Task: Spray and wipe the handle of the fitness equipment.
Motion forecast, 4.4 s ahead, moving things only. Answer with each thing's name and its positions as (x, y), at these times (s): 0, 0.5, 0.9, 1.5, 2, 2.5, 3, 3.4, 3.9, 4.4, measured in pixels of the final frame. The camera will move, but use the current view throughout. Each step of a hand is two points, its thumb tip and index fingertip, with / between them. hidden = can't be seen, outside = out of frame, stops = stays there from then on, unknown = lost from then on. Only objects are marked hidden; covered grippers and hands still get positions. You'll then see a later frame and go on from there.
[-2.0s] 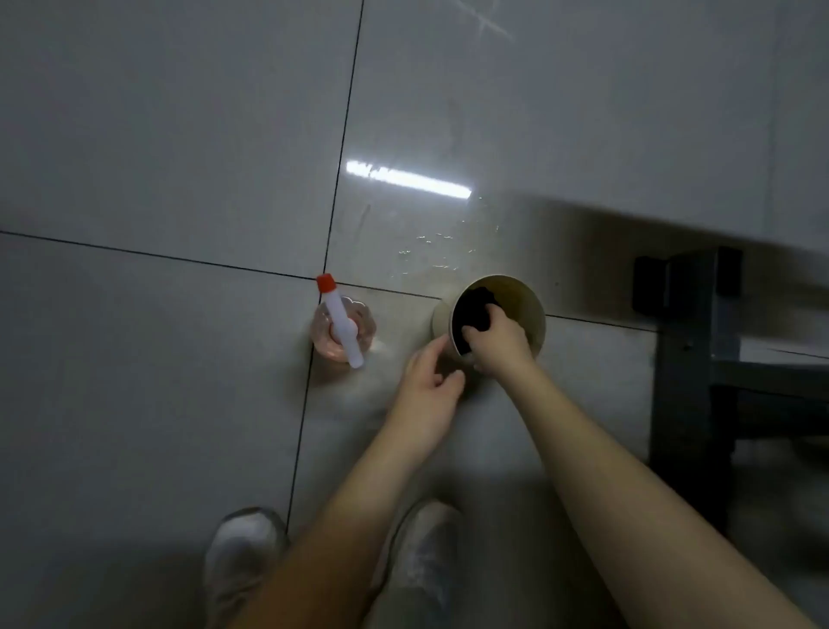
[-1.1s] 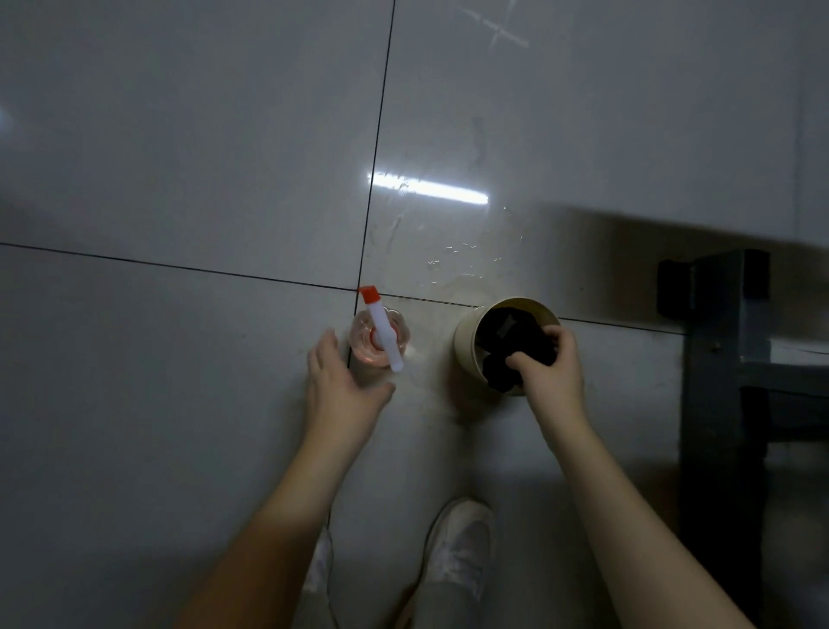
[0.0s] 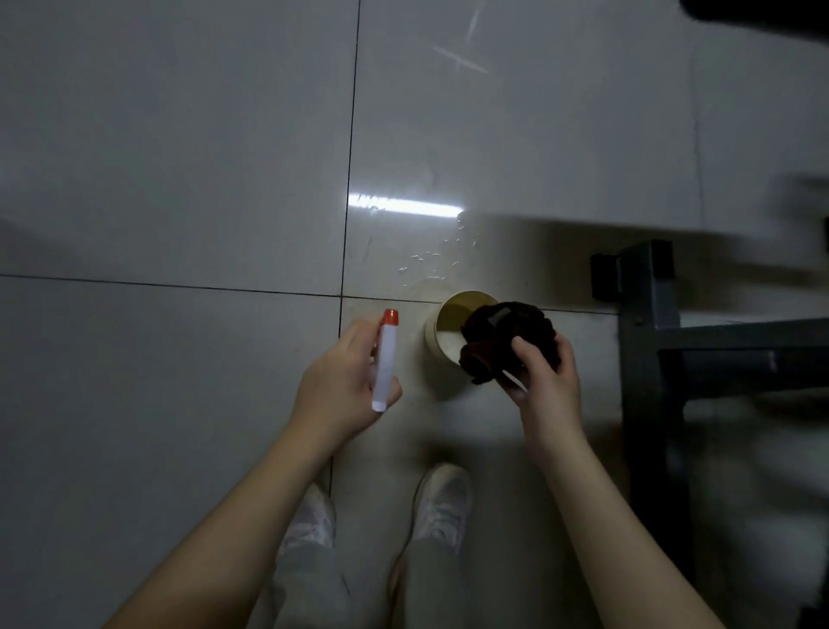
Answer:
pink spray bottle with white head and red nozzle: (377, 384) (403, 532) outside outside outside outside outside outside outside outside
dark cleaning cloth: (508, 340) (623, 430) outside outside outside outside outside outside outside outside
left hand: (397, 375)/(389, 339) (477, 498)/(464, 417) outside/(673, 614) outside outside outside outside outside outside outside
right hand: (516, 342)/(533, 322) (672, 421)/(666, 389) outside outside outside outside outside outside outside outside

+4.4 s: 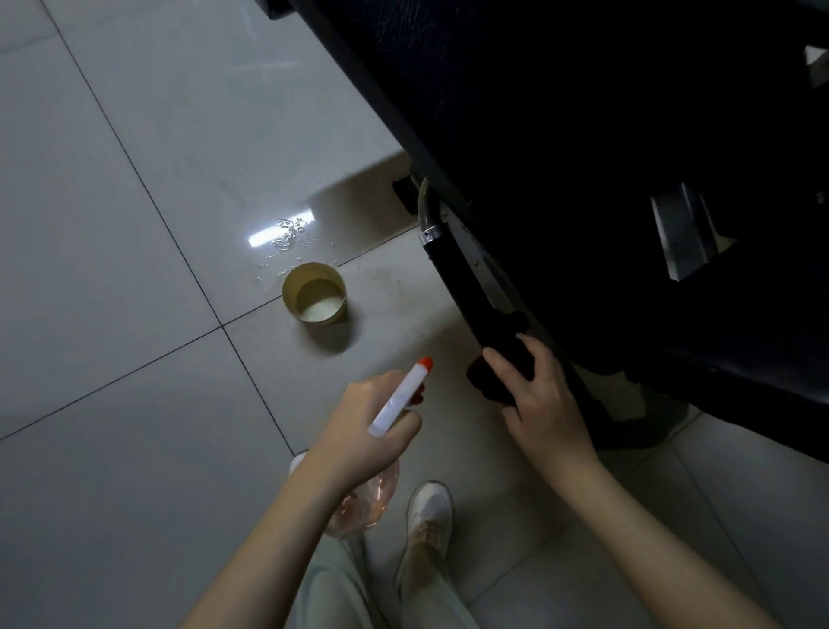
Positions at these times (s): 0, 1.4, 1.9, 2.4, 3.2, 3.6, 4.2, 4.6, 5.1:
pink spray bottle with white head and red nozzle: (374, 467) (341, 434) (333, 413) (340, 416) (357, 432) (377, 445) (405, 438) (423, 426) (419, 416)
dark cleaning cloth: (501, 362) (448, 319) (431, 281) (436, 268) (474, 336) (514, 363) (561, 447) (560, 417) (554, 412)
left hand: (420, 407)/(424, 389) (376, 370)/(384, 351) (365, 346)/(376, 328) (373, 353)/(382, 335) (394, 373)/(400, 352) (418, 382)/(418, 358) (486, 410)/(479, 386) (508, 403)/(512, 401) (475, 358)/(454, 353)
right hand: (504, 401)/(492, 348) (455, 315)/(434, 293) (440, 291)/(431, 278) (441, 289)/(429, 275) (485, 354)/(469, 311) (525, 383)/(506, 338) (576, 425)/(592, 396) (579, 406)/(563, 402) (576, 398)/(570, 392)

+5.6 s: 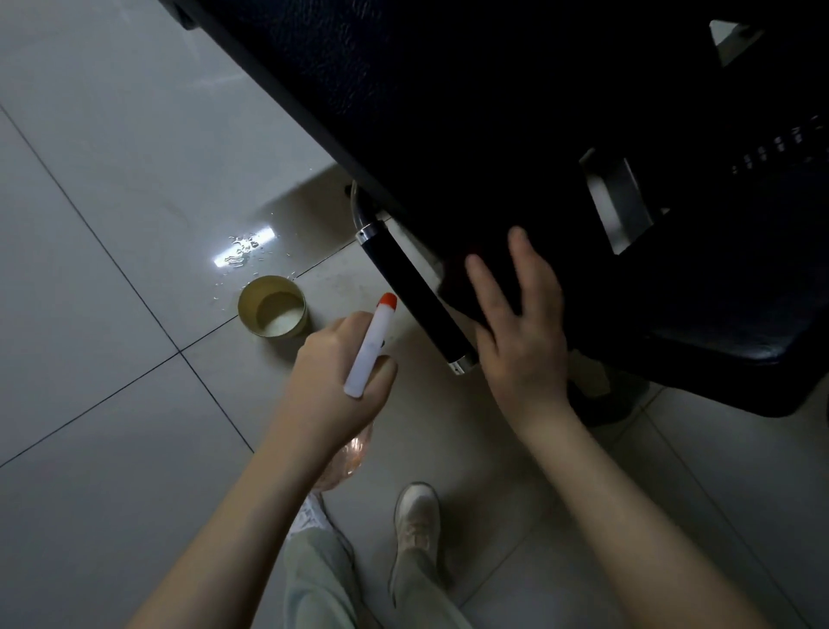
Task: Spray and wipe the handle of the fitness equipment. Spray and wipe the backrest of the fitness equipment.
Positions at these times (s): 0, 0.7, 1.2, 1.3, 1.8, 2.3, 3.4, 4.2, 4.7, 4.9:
pink spray bottle with white head and red nozzle: (350, 415) (345, 424) (344, 433) (337, 427) (313, 394) (297, 368) (218, 364) (126, 245) (105, 210) (110, 229)
dark cleaning cloth: (492, 285) (508, 309) (545, 350) (517, 306) (487, 289) (490, 288) (384, 193) (372, 182) (330, 121) outside
left hand: (389, 343)/(381, 336) (387, 356)/(378, 340) (392, 364)/(388, 343) (386, 358)/(383, 339) (351, 319)/(349, 322) (326, 294)/(331, 291) (258, 289)/(258, 298) (122, 119)/(149, 144) (88, 85)/(125, 95) (98, 112)/(132, 120)
right hand: (484, 301)/(478, 252) (482, 312)/(464, 293) (531, 357)/(505, 344) (500, 304)/(469, 288) (481, 289)/(450, 272) (495, 292)/(457, 274) (376, 190)/(353, 186) (364, 183)/(337, 172) (295, 125)/(294, 135) outside

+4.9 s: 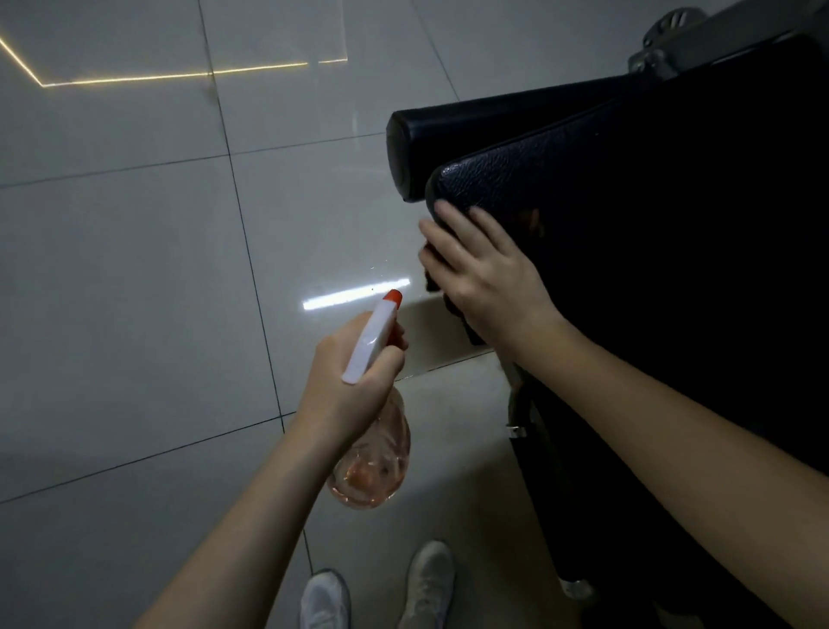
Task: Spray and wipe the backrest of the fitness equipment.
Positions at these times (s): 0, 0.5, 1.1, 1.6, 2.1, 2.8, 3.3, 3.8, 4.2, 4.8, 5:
pink spray bottle with white head and red nozzle: (369, 420) (350, 431) (350, 394) (421, 342) (465, 276) (527, 208) (444, 274) (398, 276) (387, 280) (451, 232) (502, 206)
dark cleaning cloth: (481, 259) (481, 264) (512, 299) (582, 279) (581, 279) (586, 278) (599, 195) (557, 187) (544, 232) (569, 216) (565, 206)
left hand: (396, 342)/(405, 337) (385, 352)/(389, 345) (391, 316)/(402, 310) (523, 213)/(469, 271) (608, 140)/(535, 213) (670, 104)/(601, 155) (532, 167)/(480, 209) (465, 167)/(432, 203) (460, 169)/(424, 207) (539, 120)/(495, 166) (597, 92)/(541, 138)
right hand: (453, 251)/(443, 248) (452, 271)/(443, 247) (514, 291)/(484, 267) (564, 287)/(586, 249) (535, 294)/(585, 248) (527, 285)/(584, 250) (561, 202)/(621, 143) (530, 201)/(558, 145) (529, 251)/(515, 194) (563, 231)/(563, 178) (546, 212)/(562, 164)

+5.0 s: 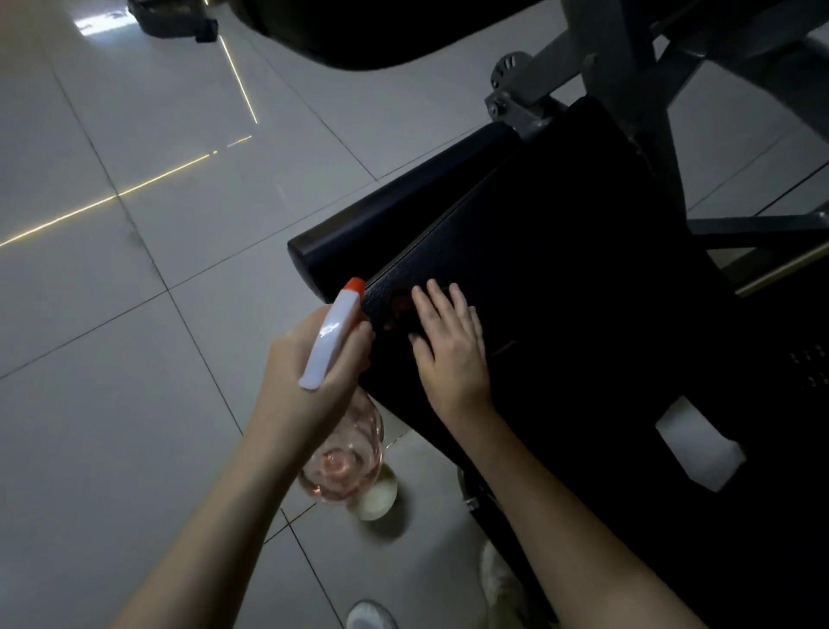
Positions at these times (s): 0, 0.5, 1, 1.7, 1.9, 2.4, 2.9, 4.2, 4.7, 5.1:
pink spray bottle with white head and red nozzle: (338, 416) (402, 344) (410, 330) (412, 329) (415, 330) (413, 321) (454, 253) hidden (468, 231) (454, 247)
dark cleaning cloth: (430, 322) (480, 312) (455, 262) (487, 283) (522, 227) (514, 281) (524, 278) (529, 224) (520, 216) (542, 192)
left hand: (371, 322)/(364, 328) (427, 234)/(408, 262) (424, 255)/(416, 258) (452, 253)/(430, 255) (461, 255)/(437, 258) (469, 239)/(438, 260) (523, 169)/(495, 202) unknown
right hand: (416, 334)/(417, 288) (472, 335)/(463, 288) (427, 264)/(437, 223) (486, 307)/(459, 262) (505, 241)/(509, 188) (493, 310)/(491, 250) (497, 293)/(497, 250) (509, 238)/(495, 206) (496, 225)/(490, 184) (517, 182)/(539, 142)

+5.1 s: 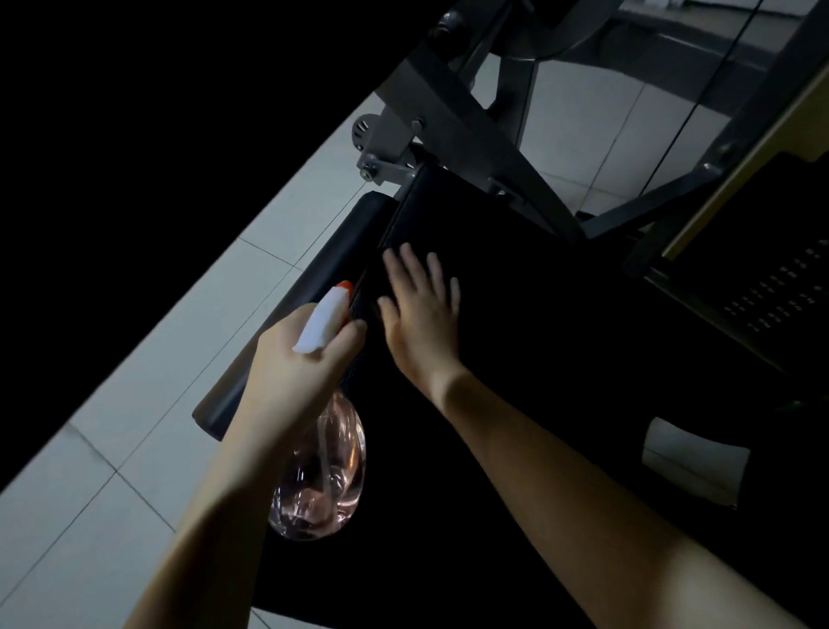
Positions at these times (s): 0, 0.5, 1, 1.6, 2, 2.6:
pink spray bottle with white head and red nozzle: (319, 433) (324, 432) (328, 424) (354, 384) (350, 378) (347, 375)
dark cleaning cloth: (414, 289) (442, 340) (419, 300) (453, 295) (452, 217) (427, 187)
left hand: (364, 321)/(344, 331) (366, 332)/(360, 323) (365, 314)/(347, 333) (395, 272)/(376, 301) (383, 272)/(365, 296) (382, 269)/(366, 287)
right hand: (384, 291)/(389, 242) (418, 360)/(404, 318) (396, 318)/(377, 279) (439, 318)/(413, 280) (426, 222)/(426, 174) (418, 195)/(407, 153)

